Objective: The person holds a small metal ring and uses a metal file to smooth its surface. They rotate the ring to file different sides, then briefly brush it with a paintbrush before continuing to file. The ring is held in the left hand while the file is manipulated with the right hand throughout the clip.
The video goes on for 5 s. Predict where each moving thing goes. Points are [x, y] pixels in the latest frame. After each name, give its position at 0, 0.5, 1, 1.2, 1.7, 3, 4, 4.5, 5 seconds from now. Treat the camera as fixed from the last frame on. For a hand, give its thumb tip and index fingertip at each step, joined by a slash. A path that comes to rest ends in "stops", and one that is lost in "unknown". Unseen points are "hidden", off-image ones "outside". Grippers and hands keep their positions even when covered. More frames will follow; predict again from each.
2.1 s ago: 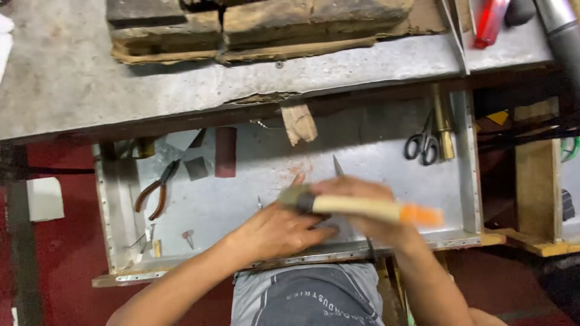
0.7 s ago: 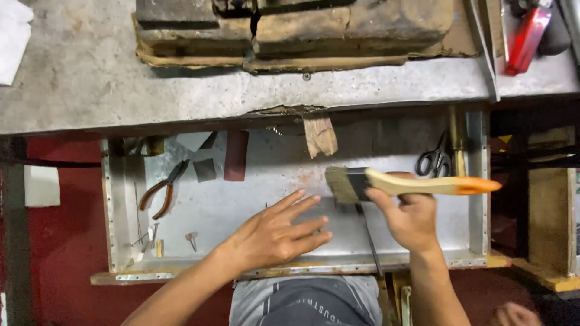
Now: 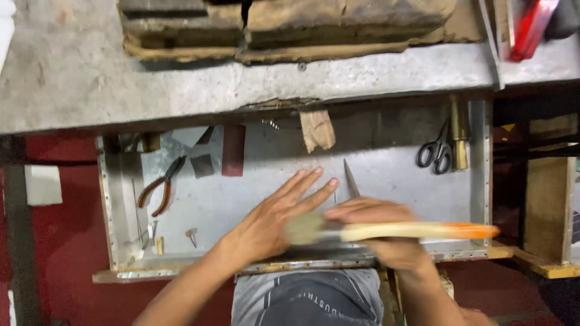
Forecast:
paintbrush with orange-tipped handle: [381, 231] [405, 185] [380, 210] [375, 212] [367, 242] [369, 220] [426, 212] stops
metal file: [361, 214] [361, 214] [361, 214] [361, 214] [361, 214] [361, 214] [366, 202] [364, 216] [380, 225]
small metal ring: hidden hidden hidden hidden [296, 176] hidden [307, 201] [335, 225] [340, 236]
left hand: [310, 215]/[334, 204] [304, 223]/[317, 213] [302, 208]/[303, 204] [289, 214]/[323, 199] [274, 158]/[300, 170] [299, 174]/[319, 162] [306, 199]/[329, 172] [332, 230]/[341, 205] [335, 237]/[340, 225]
right hand: [345, 240]/[341, 221] [381, 193]/[387, 190] [349, 211]/[347, 198] [343, 225]/[343, 208] [329, 239]/[330, 243] [349, 202]/[345, 203] [369, 226]/[373, 214] [343, 235]/[350, 228] [347, 242]/[348, 229]

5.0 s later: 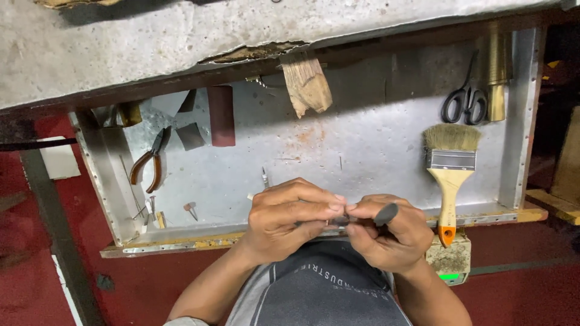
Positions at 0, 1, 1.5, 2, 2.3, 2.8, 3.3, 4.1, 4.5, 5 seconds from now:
metal file: [384, 217] [380, 208] [365, 226] [409, 189] [409, 188] [381, 212] [418, 184] [418, 179] [419, 180] [422, 199]
small metal ring: [339, 219] [336, 215] [332, 213] [324, 205] [324, 207] [336, 210] [348, 200] [347, 201] [347, 202] [348, 206]
left hand: [332, 221]/[337, 210] [329, 218]/[331, 202] [325, 211]/[336, 196] [334, 221]/[306, 167] [333, 221]/[305, 172] [329, 206]/[340, 189] [337, 214]/[337, 203] [336, 217]/[337, 204] [337, 218]/[338, 207] [335, 220]/[339, 212]
right hand: [348, 224]/[350, 208] [345, 220]/[350, 205] [330, 222]/[339, 212] [369, 200]/[380, 188] [370, 200]/[378, 189] [342, 220]/[349, 206] [351, 210]/[360, 203] [351, 212]/[360, 207] [351, 213]/[361, 208] [347, 218]/[357, 212]

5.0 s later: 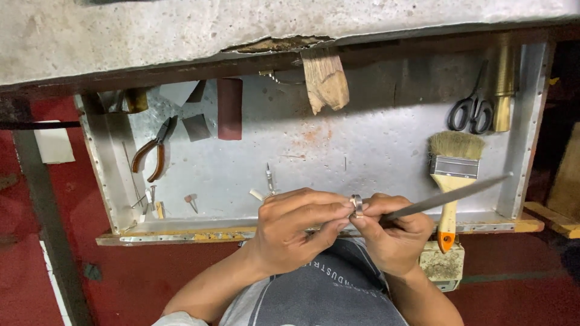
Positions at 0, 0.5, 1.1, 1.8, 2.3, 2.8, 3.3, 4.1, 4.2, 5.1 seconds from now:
metal file: [433, 202] [387, 234] [402, 200] [406, 226] [395, 221] [410, 232] [394, 226] [369, 206] [359, 212] [413, 215]
small metal ring: [357, 206] [346, 199] [352, 202] [356, 208] [352, 214] [345, 213] [353, 214] [343, 209] [332, 204] [358, 218]
left hand: [344, 218]/[350, 210] [344, 212]/[346, 204] [349, 220]/[344, 206] [349, 223]/[348, 215] [340, 217]/[345, 202] [337, 211]/[341, 197] [351, 224]/[344, 214] [337, 209]/[344, 197] [327, 196]/[338, 190] [352, 232]/[350, 222]
right hand: [354, 217]/[363, 212] [350, 212]/[355, 204] [351, 213]/[357, 205] [354, 219]/[364, 213] [356, 218]/[363, 210] [355, 220]/[365, 218] [347, 228]/[363, 215] [342, 223]/[353, 205] [336, 225]/[346, 204] [358, 228]/[363, 218]

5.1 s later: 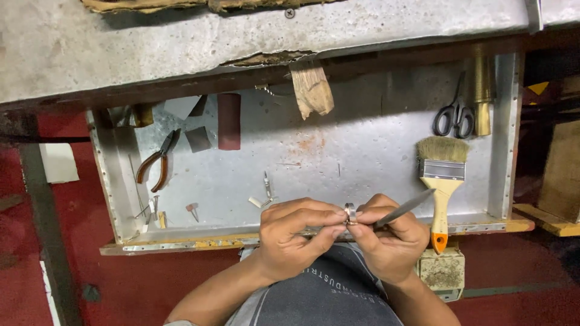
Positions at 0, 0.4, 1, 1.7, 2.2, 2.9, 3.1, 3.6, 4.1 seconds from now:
metal file: [401, 210] [400, 233] [400, 195] [376, 180] [348, 154] [339, 163] [313, 133] [329, 153] [335, 160]
small metal ring: [350, 214] [350, 229] [348, 217] [339, 202] [306, 130] [311, 133] [310, 140] [303, 138] [309, 135]
left hand: [344, 226]/[341, 216] [346, 243]/[341, 232] [342, 237]/[327, 192] [331, 208]/[332, 198] [298, 135]/[300, 137] [304, 135]/[305, 137] [301, 134]/[306, 136] [297, 132]/[303, 131] [301, 132]/[305, 132]
right hand: [350, 225]/[355, 215] [348, 235]/[357, 227] [363, 221]/[358, 215] [354, 206]/[348, 199] [356, 192]/[357, 168] [354, 200]/[355, 176] [333, 171]/[332, 149] [348, 184]/[347, 167] [351, 192]/[351, 174]

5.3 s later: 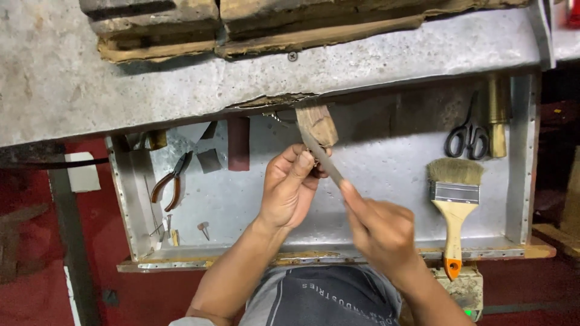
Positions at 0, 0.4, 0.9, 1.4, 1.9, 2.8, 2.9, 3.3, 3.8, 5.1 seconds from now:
metal file: [333, 172] [347, 186] [319, 159] [321, 162] [346, 186] [340, 170] [319, 151] [319, 158] [336, 172] [360, 197]
small metal ring: [316, 161] [316, 157] [316, 161] [317, 162] [312, 160] [313, 157] [316, 160] [317, 159] [315, 158] [340, 223]
left hand: [308, 157]/[317, 154] [308, 157]/[314, 158] [307, 158]/[315, 153] [307, 160]/[315, 155] [303, 157]/[306, 157] [305, 155]/[309, 157] [305, 154]/[313, 154] [307, 156]/[315, 152] [306, 156]/[314, 156] [334, 238]/[335, 215]
right hand: [348, 199]/[349, 189] [361, 217]/[361, 200] [341, 191]/[342, 172] [341, 197]/[343, 178] [362, 212]/[365, 196] [367, 190]/[362, 180] [343, 179]/[340, 163] [336, 192]/[336, 173] [349, 198]/[354, 186] [350, 225]/[355, 212]

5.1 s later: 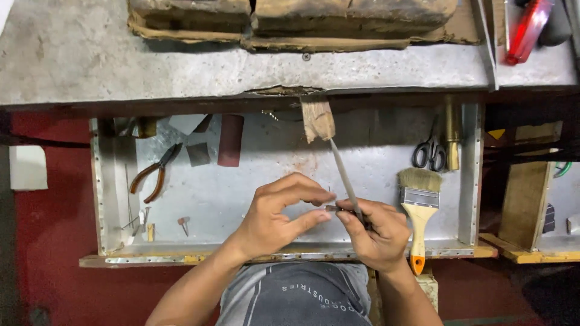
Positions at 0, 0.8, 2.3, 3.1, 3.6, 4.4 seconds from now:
metal file: [348, 188] [340, 169] [318, 161] [326, 175] [323, 172] [316, 160]
small metal ring: [332, 208] [315, 175] [312, 151] stops
left hand: [330, 217]/[331, 197] [313, 177]/[317, 172] [303, 152]/[306, 152] stops
right hand: [339, 213]/[343, 202] [336, 196]/[350, 175] [329, 193]/[332, 176] [335, 206]/[338, 194] [329, 201]/[332, 188] [326, 190]/[327, 176]

